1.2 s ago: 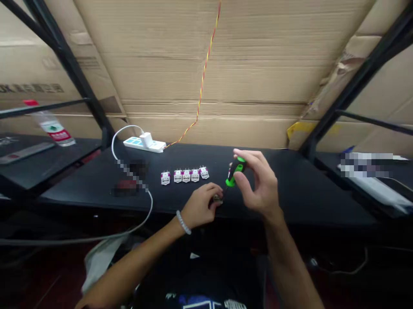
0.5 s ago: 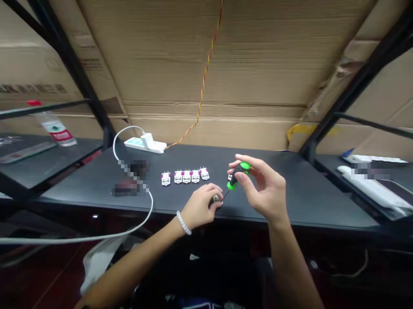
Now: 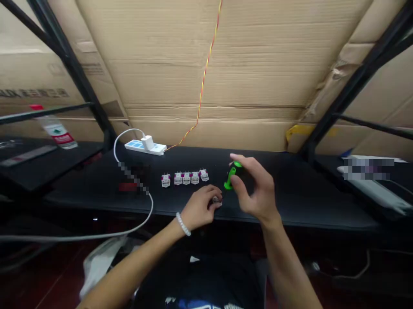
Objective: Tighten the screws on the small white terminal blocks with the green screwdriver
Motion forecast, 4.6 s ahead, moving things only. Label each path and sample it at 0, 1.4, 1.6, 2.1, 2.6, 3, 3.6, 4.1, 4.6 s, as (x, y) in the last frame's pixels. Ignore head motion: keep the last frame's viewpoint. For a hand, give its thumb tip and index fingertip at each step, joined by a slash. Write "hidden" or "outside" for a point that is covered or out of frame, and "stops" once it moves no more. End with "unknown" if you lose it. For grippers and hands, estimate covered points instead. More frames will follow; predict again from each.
green and black screwdriver: (232, 176) (287, 168) (291, 168) (297, 169) (298, 169) (292, 169) (288, 170) (288, 170) (282, 170)
white and purple terminal block: (216, 200) hidden (213, 174) stops
white and purple terminal block: hidden (231, 180) (221, 191) (213, 193) stops
tiny metal screw: hidden (240, 176) (240, 176) (240, 176) (238, 178) (231, 178) (230, 179) (228, 178) (223, 176)
left hand: (217, 204)/(221, 204) (227, 185)/(232, 183) (219, 195)/(222, 191) (234, 173)/(240, 178) (230, 174)/(236, 179) (226, 177)/(228, 179) (227, 179)/(229, 181) (223, 175)/(225, 178) (222, 172)/(224, 175)
right hand: (230, 176)/(228, 158) (287, 164)/(301, 146) (293, 164)/(308, 146) (300, 165)/(317, 146) (299, 166)/(315, 147) (293, 166)/(308, 147) (287, 168)/(298, 148) (286, 168)/(298, 149) (280, 169)/(289, 149)

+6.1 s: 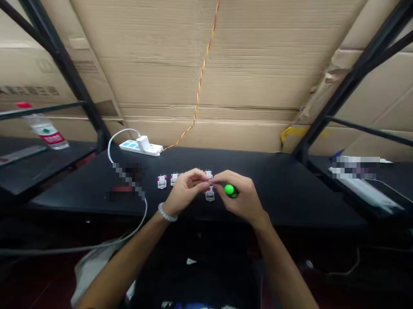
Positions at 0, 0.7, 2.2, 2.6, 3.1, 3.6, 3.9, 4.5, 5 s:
green and black screwdriver: (230, 190) (245, 185) (238, 174) (234, 174) (235, 173) (236, 173) (234, 173) (224, 169) (218, 168)
tiny metal screw: (210, 184) (226, 178) hidden hidden hidden hidden hidden hidden hidden
left hand: (212, 185)/(207, 182) (207, 194)/(209, 202) (209, 198)/(218, 192) (208, 199)/(219, 190) (211, 197)/(215, 198) (213, 198)/(212, 200) (213, 198)/(211, 201) (214, 199)/(211, 201) (209, 198)/(211, 201)
right hand: (216, 185)/(210, 186) (230, 178)/(226, 179) (235, 173)/(238, 163) (230, 175)/(234, 165) (231, 174)/(234, 164) (233, 174)/(236, 165) (231, 175)/(234, 165) (214, 174)/(221, 155) (212, 171)/(211, 153)

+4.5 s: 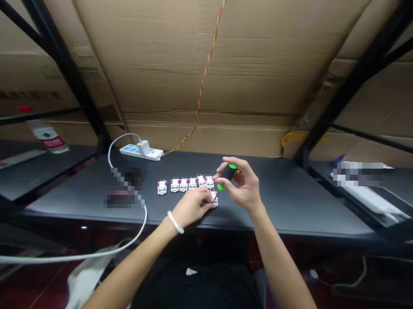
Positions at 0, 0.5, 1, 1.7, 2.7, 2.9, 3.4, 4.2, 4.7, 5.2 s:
green and black screwdriver: (226, 176) (221, 175) (216, 175) (218, 172) (219, 173) (221, 174) (223, 176) (222, 173) (226, 173) (227, 175)
right hand: (217, 180)/(223, 161) (214, 178)/(214, 159) (210, 177)/(210, 161) (219, 171)/(214, 156) (219, 172)/(215, 156) (222, 174)/(219, 158) (221, 173)/(218, 159) (229, 169)/(217, 154) (225, 176)/(220, 155) (225, 174)/(220, 158)

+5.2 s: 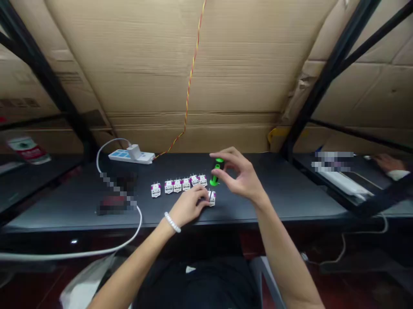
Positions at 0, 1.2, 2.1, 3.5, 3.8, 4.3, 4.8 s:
right hand: (214, 171)/(209, 156) (229, 168)/(220, 147) (223, 170)/(214, 151) (205, 173)/(204, 157) (209, 170)/(203, 158) (207, 172)/(202, 158) (211, 169)/(204, 156)

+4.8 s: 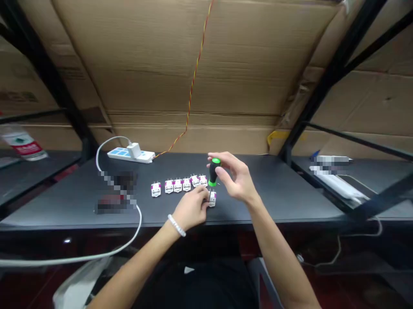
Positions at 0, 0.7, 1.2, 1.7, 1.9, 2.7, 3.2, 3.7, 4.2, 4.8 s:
right hand: (214, 170)/(207, 156) (212, 172)/(206, 159) (216, 170)/(208, 158) (210, 172)/(207, 157) (209, 173)/(207, 160) (211, 175)/(205, 161) (215, 174)/(207, 157) (215, 174)/(207, 161) (213, 175)/(205, 161) (210, 177)/(205, 159)

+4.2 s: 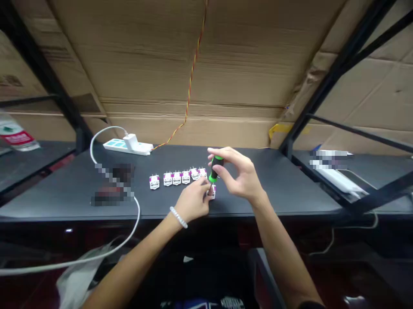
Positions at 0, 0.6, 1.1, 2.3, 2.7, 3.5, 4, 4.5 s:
green and black screwdriver: (215, 170) (216, 170) (216, 170) (216, 170) (214, 170) (222, 168) (284, 160) (290, 160)
left hand: (207, 197)/(211, 198) (207, 197)/(210, 199) (208, 196)/(211, 199) (208, 196)/(211, 199) (208, 197)/(211, 199) (207, 197)/(211, 200) (214, 177)/(217, 179) (214, 177)/(216, 178)
right hand: (214, 167)/(206, 153) (211, 170)/(206, 151) (211, 167)/(209, 150) (210, 169)/(207, 154) (211, 169)/(206, 154) (226, 167)/(221, 150) (294, 157)/(304, 141) (301, 156)/(310, 140)

